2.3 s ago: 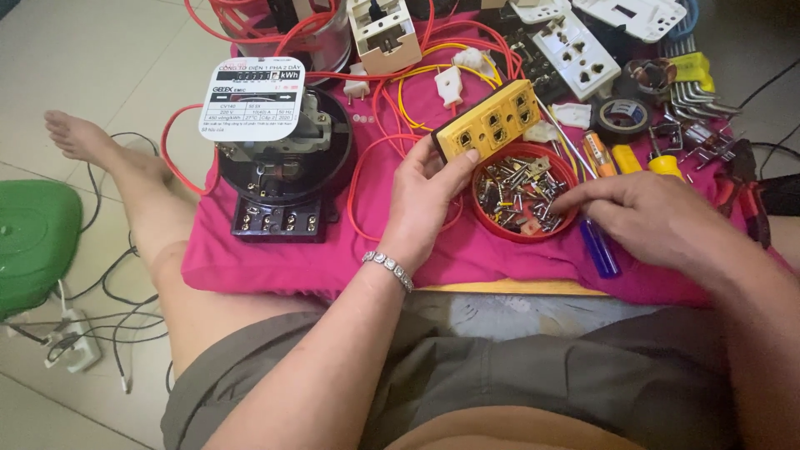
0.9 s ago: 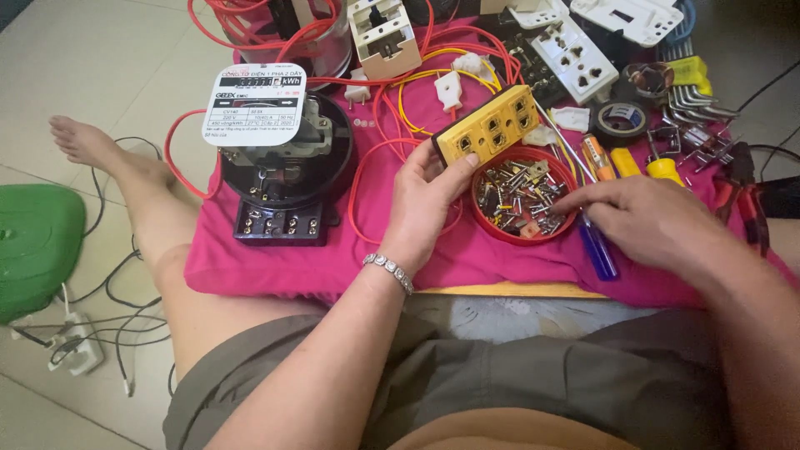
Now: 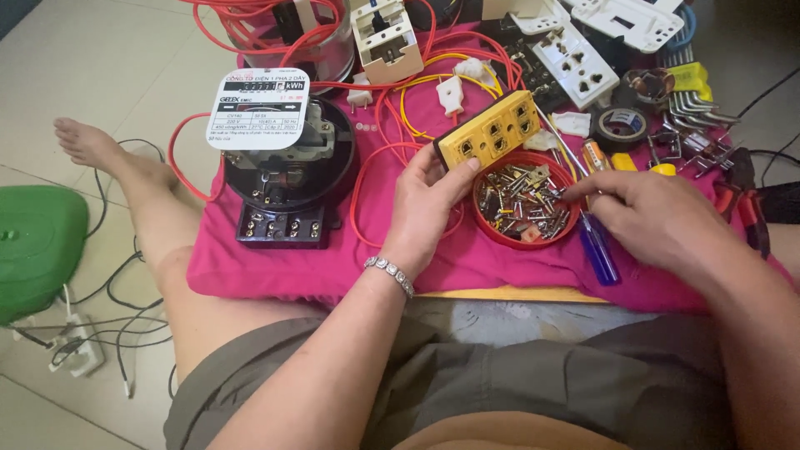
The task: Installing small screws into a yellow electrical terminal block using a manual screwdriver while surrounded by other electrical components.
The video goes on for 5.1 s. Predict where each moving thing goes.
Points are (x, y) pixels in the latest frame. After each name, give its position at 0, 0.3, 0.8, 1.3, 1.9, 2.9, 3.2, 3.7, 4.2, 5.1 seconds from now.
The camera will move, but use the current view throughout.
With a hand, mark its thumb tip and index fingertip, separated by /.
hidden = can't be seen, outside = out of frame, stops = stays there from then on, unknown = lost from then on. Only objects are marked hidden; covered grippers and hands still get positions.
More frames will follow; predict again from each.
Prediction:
small metal screw: hidden hidden hidden hidden hidden hidden hidden (547, 205) (565, 154) (545, 158)
right hand: (602, 202)/(576, 202) (598, 214)/(565, 219) (607, 205)/(562, 199) (581, 212)/(548, 209) (589, 208)/(561, 195) (588, 209)/(566, 211) (599, 199)/(577, 198) (557, 211)/(562, 206) (578, 143)/(566, 143) (562, 160)/(545, 160)

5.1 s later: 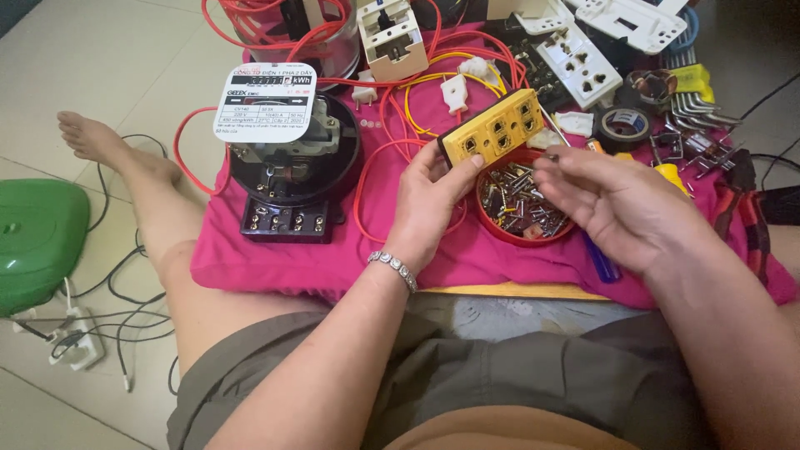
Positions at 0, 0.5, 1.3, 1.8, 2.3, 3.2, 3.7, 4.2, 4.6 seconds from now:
long screwdriver with clear red handle: (564, 140) (564, 140) (564, 140) (564, 140) (564, 140) (564, 140) (564, 140) (564, 140) (592, 153)
small metal screw: (550, 156) (514, 129) (546, 116) (550, 119) (538, 123) (490, 146) stops
left hand: (474, 165)/(468, 146) (465, 155)/(466, 144) (472, 149)/(463, 143) (474, 151)/(461, 144) (476, 153)/(461, 142) (484, 158)/(464, 141) (495, 168)/(473, 140) (494, 168)/(471, 139) (480, 161)/(460, 141)
right hand: (567, 159)/(549, 158) (530, 137)/(521, 124) (551, 121)/(550, 111) (556, 122)/(558, 115) (543, 129)/(546, 118) (501, 157)/(500, 146) (495, 160)/(508, 152) (505, 154)/(512, 151) (542, 146)/(545, 139)

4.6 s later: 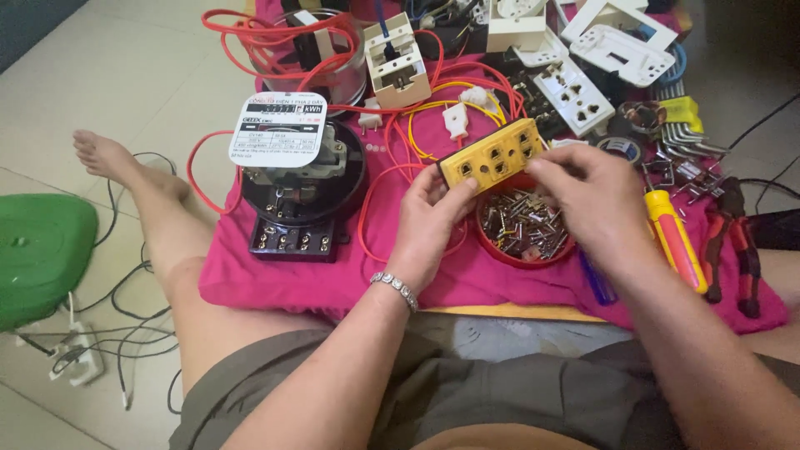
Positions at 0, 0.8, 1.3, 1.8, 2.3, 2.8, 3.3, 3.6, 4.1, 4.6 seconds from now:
yellow socket block with black base: (492, 156) (496, 159) (495, 160) (488, 157) (488, 153) (484, 147) (485, 143) (488, 137) (494, 136) (497, 142)
long screwdriver with clear red handle: (626, 232) (644, 206) (612, 249) (603, 244) (593, 250) (569, 256) (576, 250) (573, 254) (579, 254) (569, 253)
left hand: (478, 182)/(459, 162) (476, 191)/(464, 153) (475, 194)/(473, 170) (470, 196)/(463, 159) (479, 188)/(464, 158) (472, 183)/(461, 149) (472, 182)/(462, 149) (474, 180)/(463, 145) (478, 179)/(468, 141) (481, 181)/(474, 144)
right hand: (536, 169)/(539, 162) (680, 224)/(652, 206) (642, 292)/(623, 261) (633, 288)/(615, 257) (623, 298)/(606, 256) (590, 294)/(589, 289) (602, 298)/(594, 264) (627, 274)/(576, 269) (638, 275)/(581, 265) (598, 287)/(562, 248)

